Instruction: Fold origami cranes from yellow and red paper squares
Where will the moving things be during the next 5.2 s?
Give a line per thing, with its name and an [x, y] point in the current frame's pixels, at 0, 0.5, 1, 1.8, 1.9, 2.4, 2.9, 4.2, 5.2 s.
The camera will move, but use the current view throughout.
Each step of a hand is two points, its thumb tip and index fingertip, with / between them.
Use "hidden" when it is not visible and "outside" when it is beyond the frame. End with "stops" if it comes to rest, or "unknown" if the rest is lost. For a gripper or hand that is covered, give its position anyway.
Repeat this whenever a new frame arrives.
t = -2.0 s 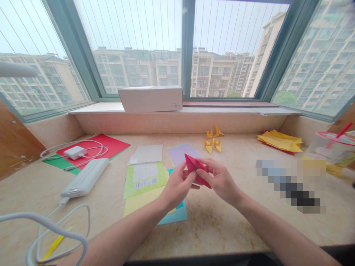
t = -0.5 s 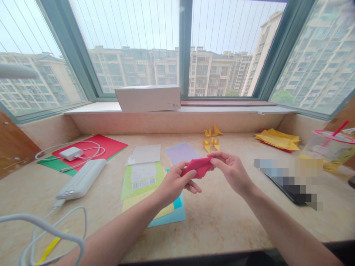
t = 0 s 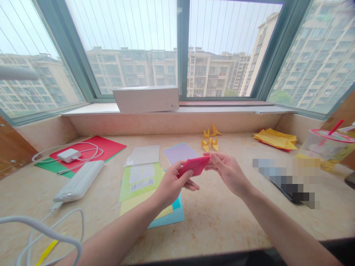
partly folded red origami crane: [196, 166] [196, 168] [195, 166] [197, 169] [197, 169] [196, 167] [198, 168] [196, 168] [189, 161]
left hand: [197, 170]/[194, 166] [197, 169]/[199, 169] [194, 166]/[197, 166] [195, 168]/[199, 169] [195, 169]/[199, 170] [194, 168]/[197, 168] [196, 170]/[199, 171] [195, 169]/[198, 169] [187, 162]/[192, 166]
right hand: [211, 154]/[202, 155] [207, 157]/[203, 158] [211, 157]/[206, 154] [210, 161]/[205, 155] [210, 162]/[205, 155] [212, 155]/[206, 154] [210, 156]/[203, 159] [209, 157]/[205, 162] [200, 172]/[192, 168]

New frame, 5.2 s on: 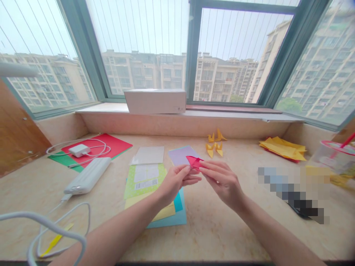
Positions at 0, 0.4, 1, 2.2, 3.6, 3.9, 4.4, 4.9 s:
partly folded red origami crane: [194, 163] [190, 170] [198, 173] [198, 180] [198, 180] [199, 180] [198, 180] [197, 176]
left hand: [193, 165]/[197, 169] [193, 164]/[196, 167] [199, 172]/[200, 175] [199, 171]/[201, 184] [200, 179]/[204, 181] [202, 182]/[203, 185] [204, 179]/[202, 186] [202, 174]/[202, 178]
right hand: [205, 176]/[197, 170] [200, 184]/[193, 178] [207, 169]/[206, 172] [206, 171]/[205, 173] [205, 172]/[205, 174] [206, 171]/[203, 172] stops

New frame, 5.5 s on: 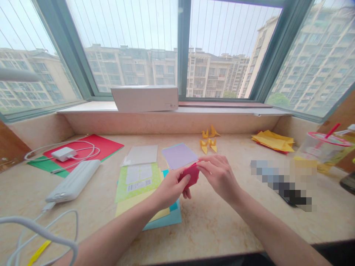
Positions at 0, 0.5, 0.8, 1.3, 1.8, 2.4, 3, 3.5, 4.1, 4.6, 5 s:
partly folded red origami crane: [191, 174] [191, 174] [190, 170] [190, 168] [195, 171] [189, 172] [188, 162] [188, 170] [190, 171] [191, 170] [191, 166]
left hand: [194, 175]/[196, 177] [189, 179]/[197, 176] [185, 175]/[194, 170] [188, 173]/[193, 167] [196, 173]/[196, 180] [191, 168]/[192, 169] [191, 170]/[188, 155] [193, 174]/[190, 159] [194, 176]/[191, 159] [192, 171]/[193, 169] [196, 175]/[186, 159]
right hand: [199, 167]/[197, 167] [200, 169]/[197, 169] [198, 172]/[197, 174] [197, 171]/[195, 169] [200, 166]/[198, 161] [197, 175]/[191, 171] [196, 169]/[193, 166] [193, 175]/[191, 165] [195, 173]/[196, 173] [195, 173]/[195, 170] [196, 168]/[196, 165]

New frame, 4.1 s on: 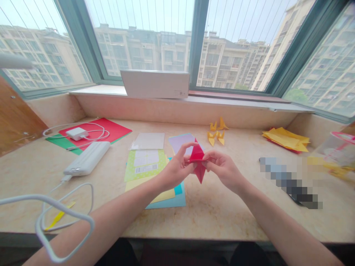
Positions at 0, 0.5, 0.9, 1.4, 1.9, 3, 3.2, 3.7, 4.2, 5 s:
partly folded red origami crane: [197, 160] [198, 158] [199, 155] [201, 153] [202, 152] [204, 151] [202, 154] [204, 155] stops
left hand: [202, 164]/[199, 147] [200, 159]/[200, 158] [204, 163]/[194, 147] [207, 166]/[207, 167] [203, 162]/[204, 168] [204, 165]/[204, 169] [207, 169]/[205, 174] [206, 170]/[203, 177] [203, 165]/[204, 175] [206, 166]/[208, 175]
right hand: [202, 162]/[203, 162] [203, 162]/[203, 159] [204, 157]/[204, 154] [205, 156]/[204, 153] [206, 158]/[199, 153] [206, 155]/[210, 144] [203, 158]/[198, 157] [202, 159]/[198, 162] [205, 158]/[201, 163] [205, 155]/[200, 159]

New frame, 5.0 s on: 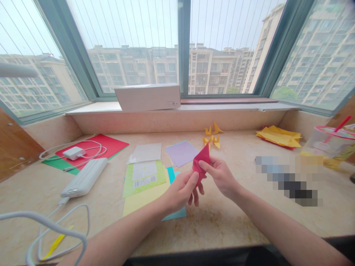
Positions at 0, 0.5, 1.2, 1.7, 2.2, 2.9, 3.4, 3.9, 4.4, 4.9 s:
partly folded red origami crane: [201, 162] [200, 164] [199, 163] [195, 168] [195, 166] [198, 162] [196, 155] [198, 154] [200, 157] [195, 159]
left hand: [201, 174]/[205, 182] [201, 172]/[204, 174] [197, 170]/[199, 175] [192, 162]/[192, 172] [197, 166]/[200, 178] [199, 168]/[204, 175] [197, 166]/[198, 172] [200, 169]/[200, 175] [201, 171]/[202, 179] [200, 168]/[199, 175]
right hand: [199, 162]/[196, 167] [199, 163]/[194, 164] [196, 165]/[194, 164] [197, 166]/[197, 173] [198, 165]/[198, 174] [202, 160]/[205, 173] [196, 166]/[193, 169] [197, 164]/[196, 170] [201, 159]/[199, 164] [197, 164]/[197, 153]

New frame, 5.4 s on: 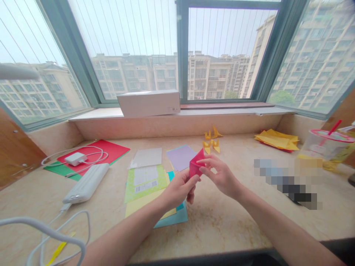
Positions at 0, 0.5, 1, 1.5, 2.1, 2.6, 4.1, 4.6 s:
left hand: [200, 174]/[199, 181] [194, 168]/[197, 175] [192, 165]/[197, 170] [189, 163]/[194, 170] [189, 166]/[180, 152] [189, 165]/[189, 157] [191, 172]/[193, 168] [189, 174]/[193, 172]
right hand: [201, 168]/[197, 165] [204, 164]/[200, 157] [205, 166]/[197, 160] [199, 175]/[196, 176] [200, 174]/[193, 173] [199, 173]/[198, 176] [197, 169]/[194, 160] [194, 170]/[194, 164]

